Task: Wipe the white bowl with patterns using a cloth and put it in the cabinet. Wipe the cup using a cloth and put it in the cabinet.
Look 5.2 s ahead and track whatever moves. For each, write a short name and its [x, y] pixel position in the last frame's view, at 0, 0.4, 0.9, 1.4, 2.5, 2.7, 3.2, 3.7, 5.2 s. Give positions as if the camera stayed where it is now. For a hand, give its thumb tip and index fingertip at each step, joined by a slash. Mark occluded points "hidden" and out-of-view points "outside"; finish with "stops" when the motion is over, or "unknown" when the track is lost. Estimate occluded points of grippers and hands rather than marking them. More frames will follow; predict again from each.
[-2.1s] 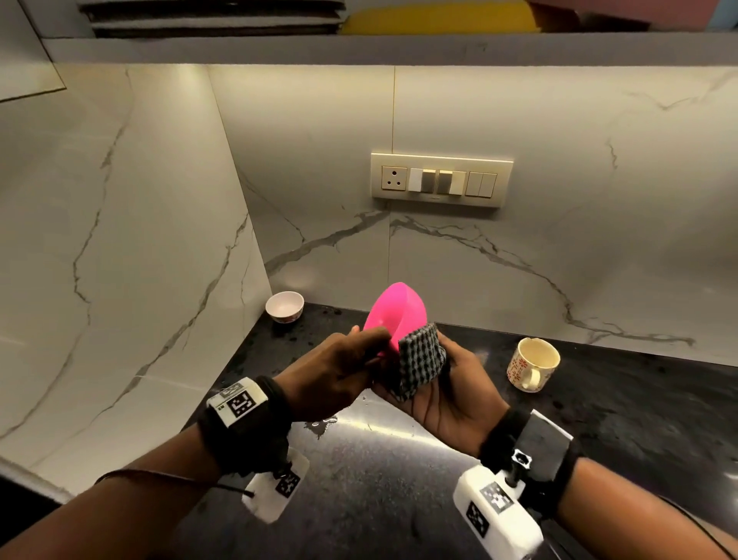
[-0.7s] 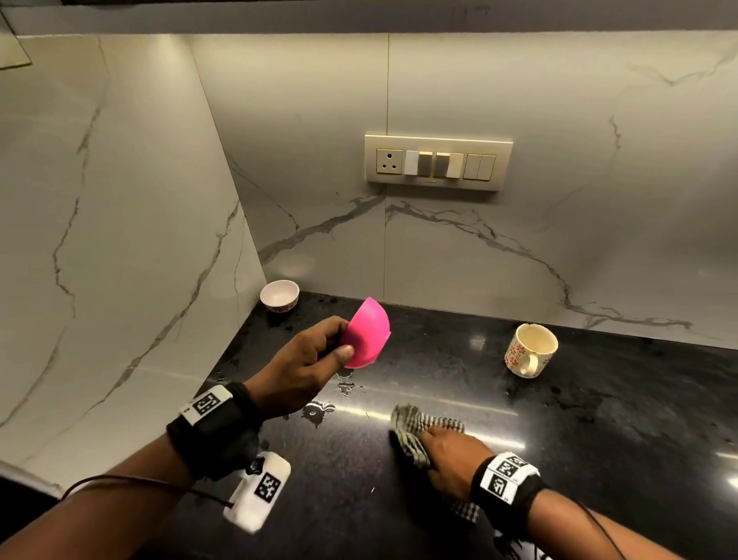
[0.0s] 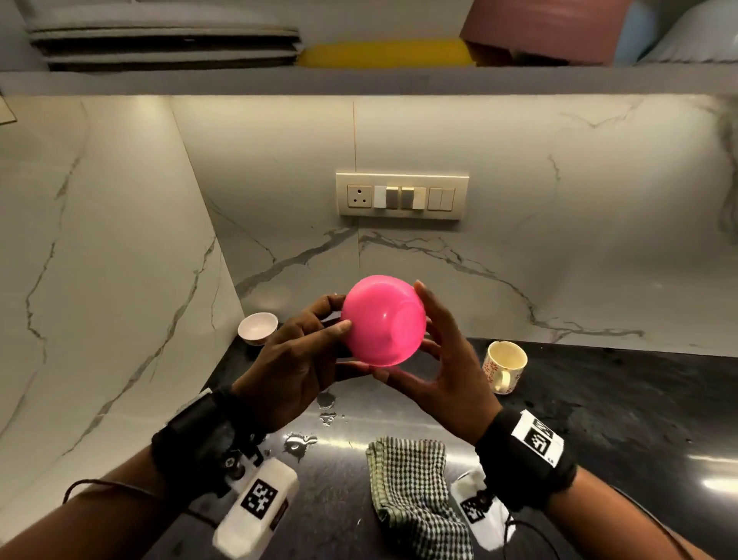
small bright pink bowl: [383, 320] [498, 239] outside [737, 16] [701, 26] [701, 26] hidden hidden hidden
checkered cloth: [415, 494] [415, 494] [415, 494] [415, 494] [415, 494] [415, 494] [415, 494] [422, 488] [338, 315]
left hand: [349, 328]/[363, 301] [441, 238]/[441, 181] [720, 3]/outside [662, 26]/[640, 40] [594, 157]/[573, 158] [486, 270]/[476, 271] [348, 418]/[344, 414] [322, 478]/[316, 476] [260, 343]/[258, 343]
right hand: [381, 376]/[422, 290] [492, 305]/[558, 199] outside [734, 31]/outside [724, 139]/outside [547, 291]/[550, 243] [421, 495]/[400, 441] [417, 545]/[404, 495] [357, 343]/[364, 345]

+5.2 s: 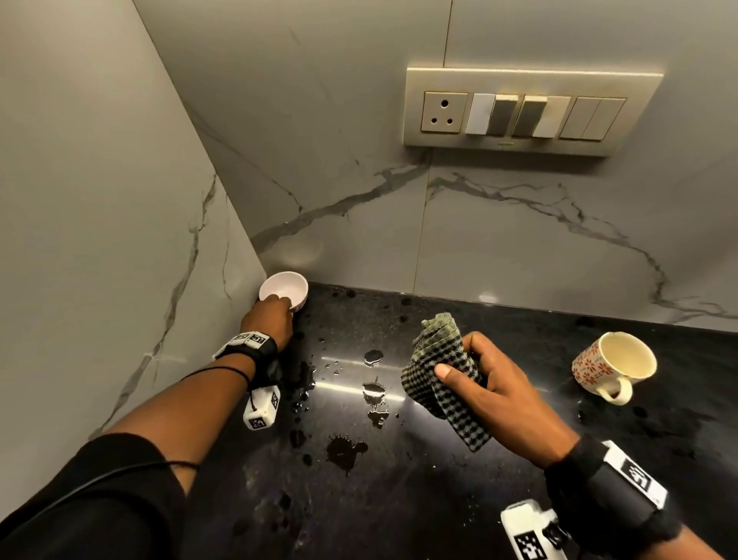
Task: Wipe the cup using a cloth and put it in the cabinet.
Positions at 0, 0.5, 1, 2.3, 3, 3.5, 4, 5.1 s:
checkered cloth: [444, 376] [473, 385] [606, 436] [625, 498] [660, 525] outside [587, 501] [605, 511]
white bowl with floral pattern: [284, 290] [341, 293] [471, 362] [494, 392] [463, 420] [476, 379] [484, 455] [463, 430]
left hand: [288, 314]/[285, 312] [333, 301]/[335, 300] [456, 366]/[470, 348] [490, 442]/[505, 409] [483, 468]/[471, 355] [490, 429]/[465, 328] [497, 491]/[500, 417] [468, 476]/[465, 365]
right hand: [441, 366]/[447, 364] [439, 341]/[449, 338] [498, 326]/[482, 309] [506, 395]/[502, 391] [506, 379]/[493, 379] [527, 473]/[465, 445] [549, 451]/[489, 460] [583, 466]/[540, 436]

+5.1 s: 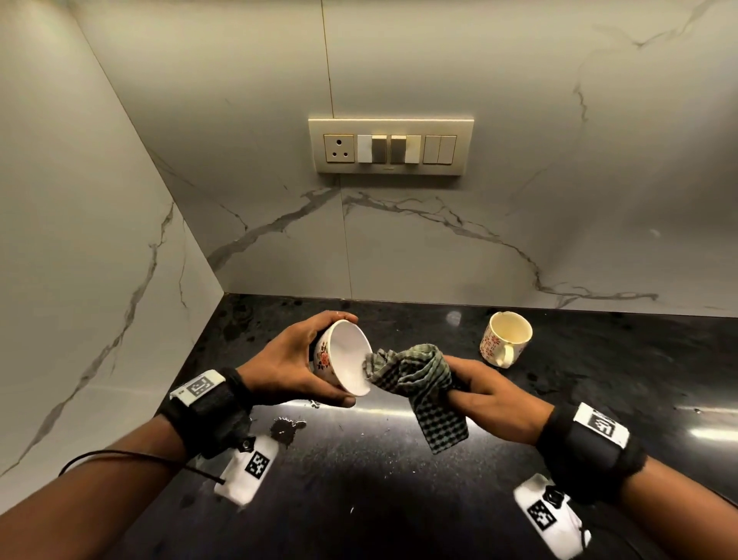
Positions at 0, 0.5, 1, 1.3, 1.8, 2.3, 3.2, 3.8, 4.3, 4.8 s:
checkered cloth: [420, 387] [429, 437] [451, 477] stops
white bowl with floral pattern: [343, 358] [355, 360] [384, 388] [416, 373] [545, 331] outside outside outside outside outside
left hand: [352, 397]/[354, 321] [367, 402]/[358, 321] [409, 420]/[377, 351] [446, 383]/[433, 352] [593, 370]/[569, 289] unknown
right hand: [443, 389]/[410, 369] [452, 464]/[433, 449] [438, 465]/[432, 395] [455, 425]/[458, 357] [530, 397]/[588, 272] unknown

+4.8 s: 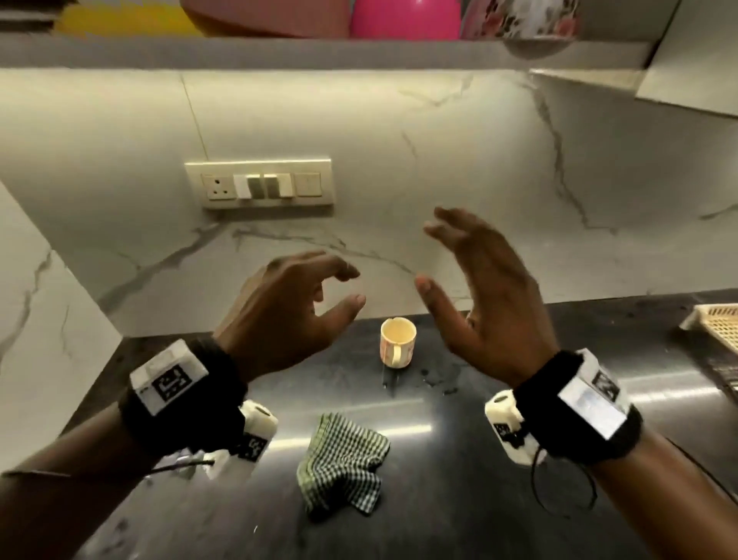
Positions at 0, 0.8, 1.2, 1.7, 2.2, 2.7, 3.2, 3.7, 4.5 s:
checkered cloth: [343, 464] [327, 456] [383, 410] [497, 409] [517, 407] [452, 353] [455, 335] [429, 353] [443, 386]
cream mug with red flowers: [398, 343] [398, 343] [398, 343] [397, 337] [405, 341] [422, 351] [417, 350] [396, 365] [412, 344]
left hand: [367, 297]/[359, 275] [294, 411]/[291, 395] [333, 384]/[330, 358] [410, 358]/[380, 320] [418, 350]/[396, 324] [443, 371]/[437, 326] [422, 377]/[418, 315] [421, 381]/[420, 327] [413, 367]/[394, 309]
right hand: [423, 278]/[433, 230] [346, 472]/[331, 460] [392, 405]/[395, 405] [499, 408]/[498, 394] [521, 409]/[519, 395] [453, 360]/[453, 317] [455, 313]/[429, 325] [427, 336]/[415, 339] [462, 331]/[415, 339]

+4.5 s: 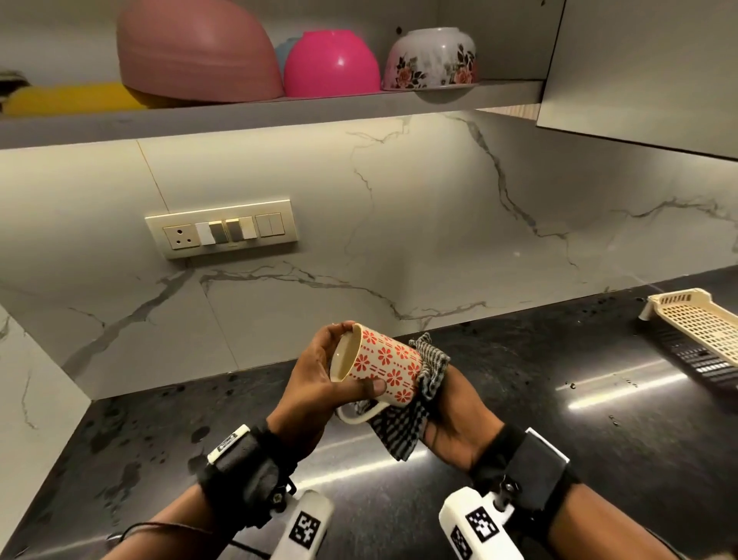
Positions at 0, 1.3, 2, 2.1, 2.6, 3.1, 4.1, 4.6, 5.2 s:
checkered cloth: [413, 404] [389, 348] [361, 349] [360, 353] [380, 350] [392, 408] [412, 509] stops
cream mug with red flowers: [376, 367] [355, 354] [341, 339] [340, 348] [342, 349] [329, 350] [341, 339] [393, 256] outside
left hand: [381, 389]/[359, 335] [366, 335]/[374, 354] [349, 339]/[347, 332] [346, 337]/[347, 333] [351, 346]/[339, 328] [329, 348]/[309, 329] [343, 347]/[318, 316] [383, 285]/[355, 243] [410, 46]/outside
right hand: [425, 348]/[382, 362] [403, 351]/[389, 321] [375, 363]/[362, 324] [368, 357]/[363, 312] [382, 345]/[377, 324] [386, 400]/[380, 391] [369, 363]/[358, 357] [422, 275]/[421, 243] outside

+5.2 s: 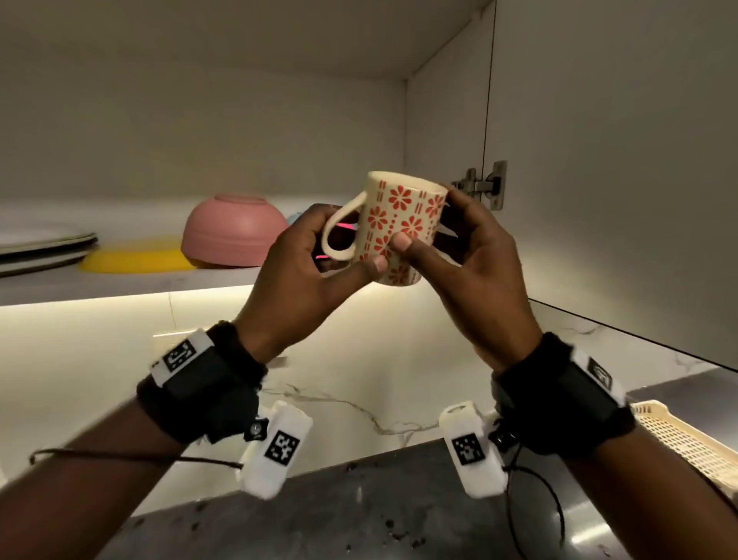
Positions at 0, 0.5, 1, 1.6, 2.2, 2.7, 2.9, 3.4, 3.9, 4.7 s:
cream mug with red flowers: [398, 227] [345, 224] [327, 224] [276, 227] stops
large dusty pink bowl: [234, 231] [234, 231] [234, 231] [194, 214] [186, 210] [190, 219] stops
left hand: [380, 257]/[360, 221] [340, 243]/[319, 221] [316, 244]/[301, 218] [267, 246]/[261, 217] [274, 243]/[253, 221] [251, 254]/[223, 211] [250, 298]/[237, 250] [410, 383]/[386, 314] outside unknown
right hand: [402, 239]/[432, 189] [345, 221]/[373, 172] [326, 222]/[350, 180] [270, 227]/[296, 183] [270, 225]/[295, 181] [284, 234]/[310, 189] [296, 265]/[320, 218] [559, 416]/[573, 321] outside unknown

